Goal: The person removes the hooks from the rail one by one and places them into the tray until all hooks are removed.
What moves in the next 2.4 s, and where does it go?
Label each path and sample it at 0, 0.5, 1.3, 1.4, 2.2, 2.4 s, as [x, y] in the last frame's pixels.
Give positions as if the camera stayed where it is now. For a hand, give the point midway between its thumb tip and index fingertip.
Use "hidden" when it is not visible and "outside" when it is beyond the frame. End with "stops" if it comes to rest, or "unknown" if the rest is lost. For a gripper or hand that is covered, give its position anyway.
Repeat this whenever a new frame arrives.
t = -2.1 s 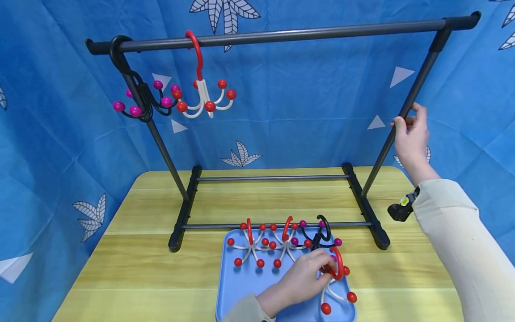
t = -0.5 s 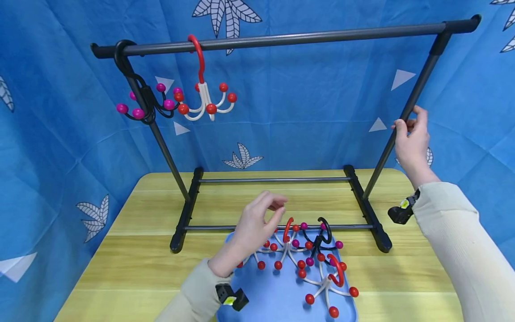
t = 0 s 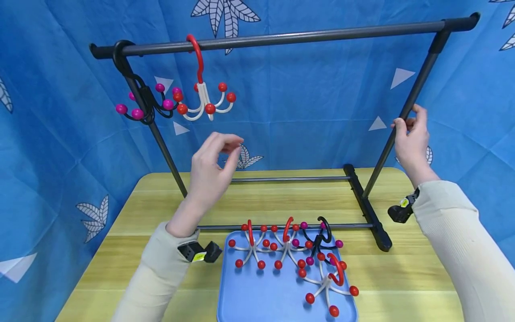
white multi-prong hook with red handle and red ball tips: [203, 93] [203, 93] [206, 92] [206, 91] [209, 82] [212, 87]
left hand: [243, 145] [207, 88] [205, 70] [205, 71] [206, 59] [210, 63]

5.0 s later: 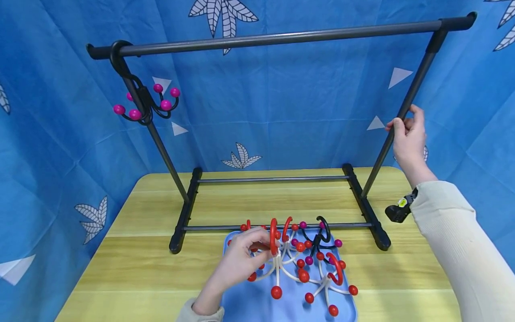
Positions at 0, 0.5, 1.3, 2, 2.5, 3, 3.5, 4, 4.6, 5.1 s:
white multi-prong hook with red handle and red ball tips: [277, 259] [284, 273] [286, 282] stops
left hand: [279, 249] [284, 262] [289, 270] [279, 256] [230, 199] [181, 127] [127, 75] [121, 64] [131, 58] [137, 53]

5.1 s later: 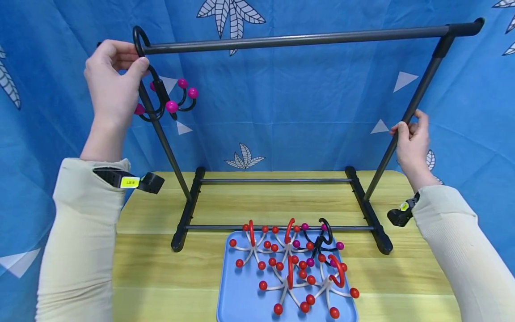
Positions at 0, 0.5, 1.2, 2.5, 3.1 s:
black multi-prong hook with pink ball tips: [159, 88] [175, 129] [202, 183] [233, 265] [249, 283]
left hand: [147, 54] [165, 98] [199, 168] [231, 250] [247, 268]

